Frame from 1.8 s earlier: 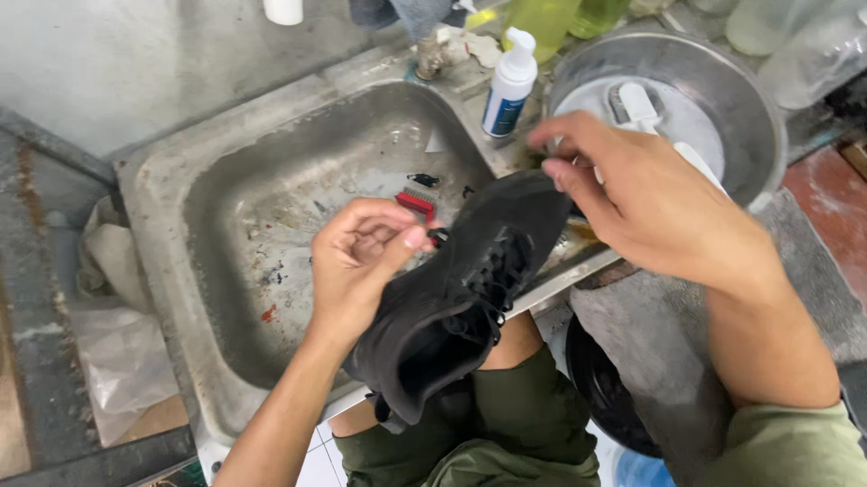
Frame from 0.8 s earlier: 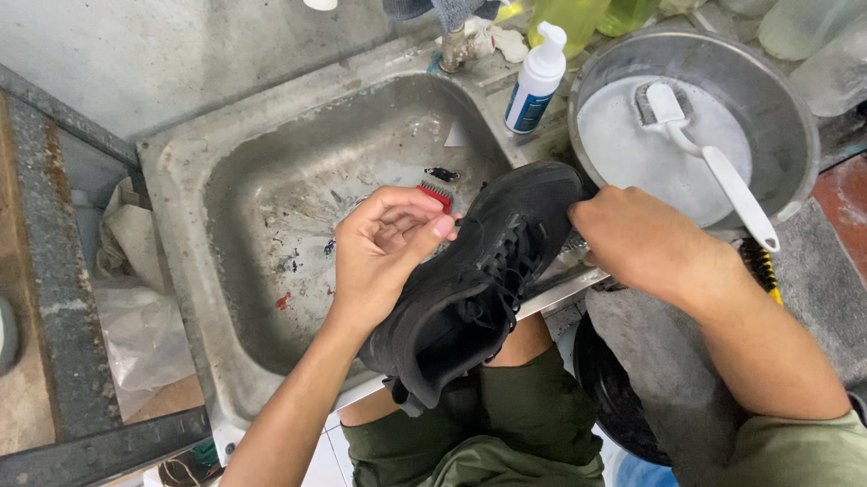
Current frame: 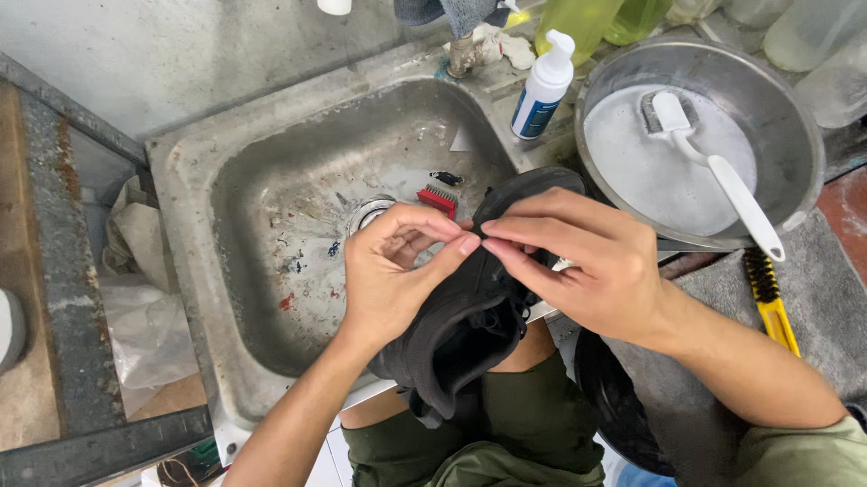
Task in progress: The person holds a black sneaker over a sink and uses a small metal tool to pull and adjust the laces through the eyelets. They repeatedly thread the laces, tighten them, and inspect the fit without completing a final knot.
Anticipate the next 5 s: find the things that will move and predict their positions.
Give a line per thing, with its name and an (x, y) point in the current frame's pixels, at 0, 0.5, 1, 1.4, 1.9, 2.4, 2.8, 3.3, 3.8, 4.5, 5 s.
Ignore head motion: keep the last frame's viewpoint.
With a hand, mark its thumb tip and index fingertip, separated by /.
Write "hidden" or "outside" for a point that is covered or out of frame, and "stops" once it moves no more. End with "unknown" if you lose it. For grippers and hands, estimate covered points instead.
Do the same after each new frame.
left hand: (471, 247)/(454, 235) (471, 253)/(456, 238) (472, 255)/(460, 239) (479, 257)/(467, 231) (469, 248)/(474, 234) (465, 239)/(472, 232) (469, 238)/(474, 239) (463, 233)/(471, 247) (473, 240)/(476, 253) (472, 241)/(480, 249) (474, 240)/(482, 223)
right hand: (490, 242)/(491, 228) (489, 249)/(485, 235) (486, 243)/(497, 236) (487, 246)/(498, 237) (495, 244)/(488, 226) (499, 238)/(485, 225) (500, 232)/(488, 228) (499, 233)/(487, 230) (494, 266)/(491, 255) (493, 265)/(493, 253) (487, 248)/(494, 245)

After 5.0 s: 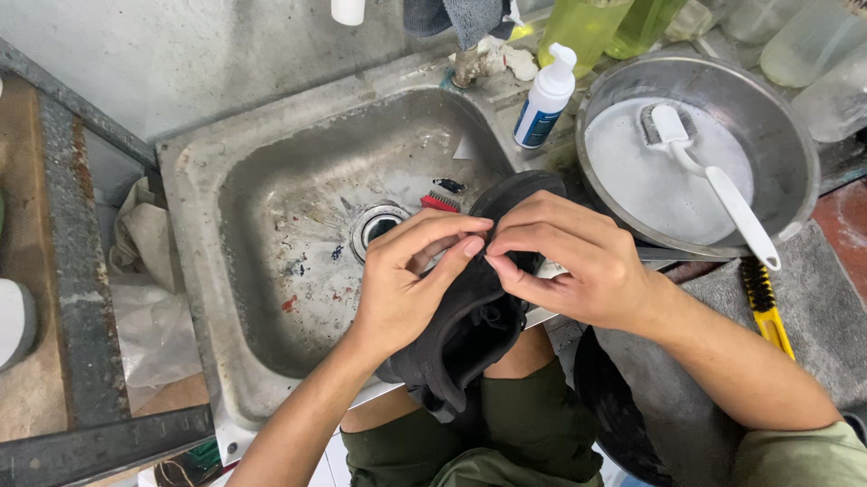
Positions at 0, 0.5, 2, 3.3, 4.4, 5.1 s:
black sneaker: (470, 298) (472, 297) (468, 293) (470, 271) (474, 271) (477, 276)
right hand: (489, 251)/(497, 248) (491, 249)/(499, 243) (492, 248)/(493, 239) (503, 252)/(509, 243) (505, 242)/(498, 228) (507, 243)/(495, 249)

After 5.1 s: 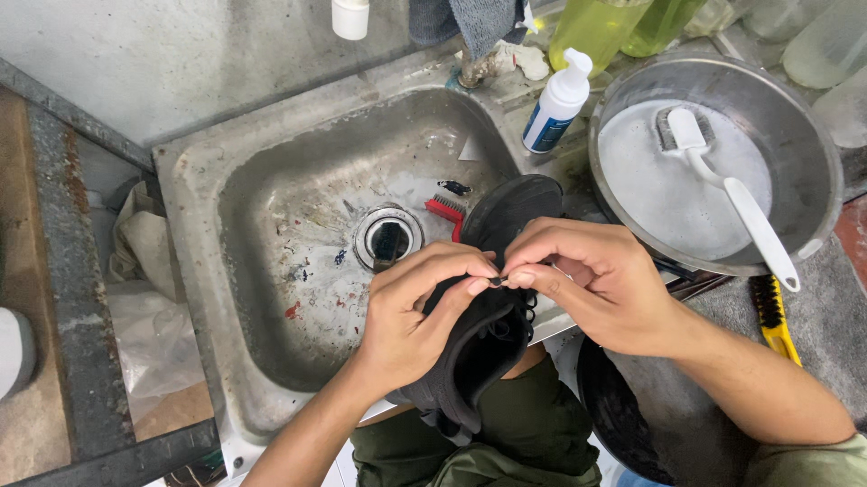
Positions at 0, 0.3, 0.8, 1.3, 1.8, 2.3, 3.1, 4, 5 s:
black sneaker: (485, 306) (487, 306) (487, 304) (483, 305) (483, 307) (484, 307) (486, 294) (484, 287) (498, 307)
left hand: (480, 276)/(492, 273) (484, 280)/(493, 269) (479, 272)/(478, 263) (483, 272)/(481, 268) (483, 275)/(483, 275) (485, 277)/(481, 278) (502, 290)/(499, 286) (501, 296)/(496, 297) (507, 303)/(517, 292)
right hand: (517, 273)/(504, 277) (519, 272)/(510, 278) (510, 262)/(505, 257) (498, 276)/(495, 261) (496, 273)/(501, 267) (497, 275)/(504, 271) (511, 288)/(519, 284) (513, 291)/(521, 288) (632, 368)/(607, 336)

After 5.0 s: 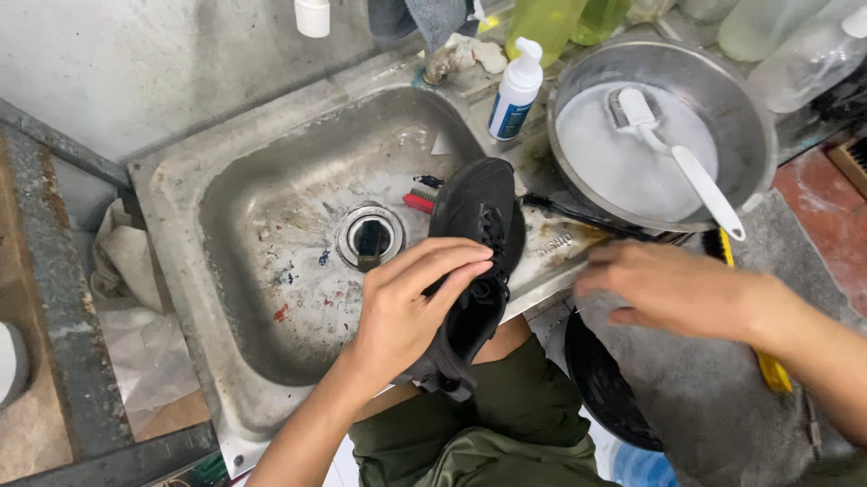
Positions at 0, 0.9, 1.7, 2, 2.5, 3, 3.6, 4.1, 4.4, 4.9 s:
black sneaker: (471, 273) (448, 256) (448, 249) (451, 248) (447, 249) (449, 249) (447, 256) (441, 257) (437, 262) (433, 264)
metal tweezers: hidden (592, 253) (586, 254) (593, 252) (608, 253) (617, 256) (601, 250) (570, 255) (560, 258) (548, 260)
left hand: (480, 269)/(488, 257) (490, 279)/(497, 265) (486, 282)/(490, 264) (488, 282)/(490, 258) (489, 283)/(488, 260) (496, 279)/(497, 264) (493, 271)/(491, 252) (487, 285)/(475, 255) (483, 288)/(471, 261) (478, 283)/(469, 269)
right hand: (605, 329)/(581, 302) (565, 274)/(541, 262) (551, 270)/(536, 264) (552, 265)/(529, 259) (551, 269)/(529, 259) (556, 278)/(536, 262) (545, 266)/(522, 253) (520, 275)/(501, 251) (505, 279)/(489, 264) (493, 272)/(488, 273)

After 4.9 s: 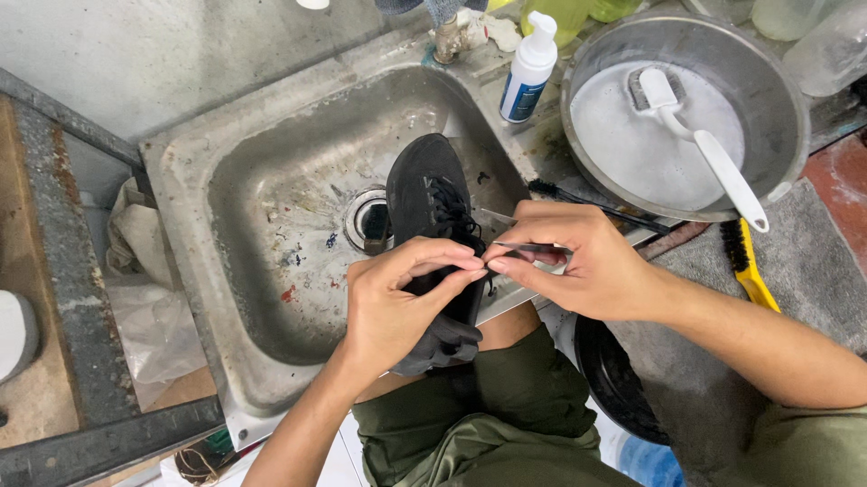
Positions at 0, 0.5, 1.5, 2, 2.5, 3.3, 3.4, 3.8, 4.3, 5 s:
black sneaker: (433, 249) (439, 247) (435, 244) (425, 248) (430, 244) (420, 259) (420, 256) (435, 261) (438, 264) (457, 264)
metal tweezers: (553, 248) (551, 251) (544, 236) (640, 240) (625, 246) stops
left hand: (480, 270)/(471, 254) (490, 275)/(485, 267) (456, 276)/(450, 249) (449, 290)/(455, 264) (469, 351)/(462, 349) (416, 304)/(401, 267) (414, 292)/(394, 283) (412, 277)/(416, 276) (418, 285)/(411, 238) (419, 277)/(419, 277)
right hand: (495, 259)/(490, 259) (503, 264)/(497, 270) (488, 257)/(483, 239) (677, 280)/(661, 272) (466, 286)/(497, 277) (453, 248)/(443, 256) (456, 240)/(443, 249) (468, 209)/(457, 214) (464, 206)/(455, 211) (460, 345)/(455, 348)

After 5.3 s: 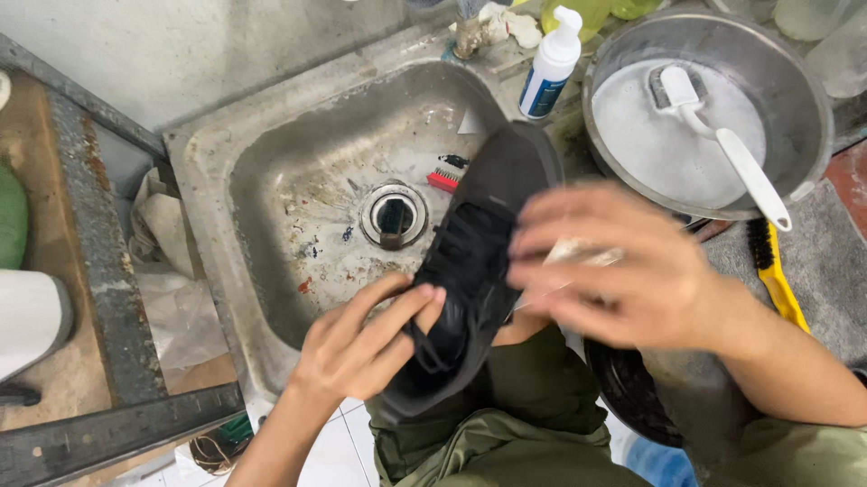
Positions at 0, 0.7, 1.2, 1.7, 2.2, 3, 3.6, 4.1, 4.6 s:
black sneaker: (474, 264) (477, 226) (454, 221) (431, 194) (453, 152) (440, 187) (410, 218) (453, 240) (464, 255)
left hand: (443, 299)/(395, 350) (367, 278)/(387, 271) (378, 260)/(396, 235) (400, 268)/(392, 215) (417, 265)/(408, 226) (416, 229)/(410, 249) (433, 246)/(446, 230) (425, 254)/(422, 279) (387, 246)/(442, 250)
right hand: (524, 301)/(516, 280) (573, 163)/(587, 89) (559, 183)/(588, 116) (546, 165)/(571, 106) (569, 108)/(574, 95) (536, 190)/(558, 127) (449, 184)/(451, 185) (471, 185)/(466, 176) (448, 218)/(435, 216)

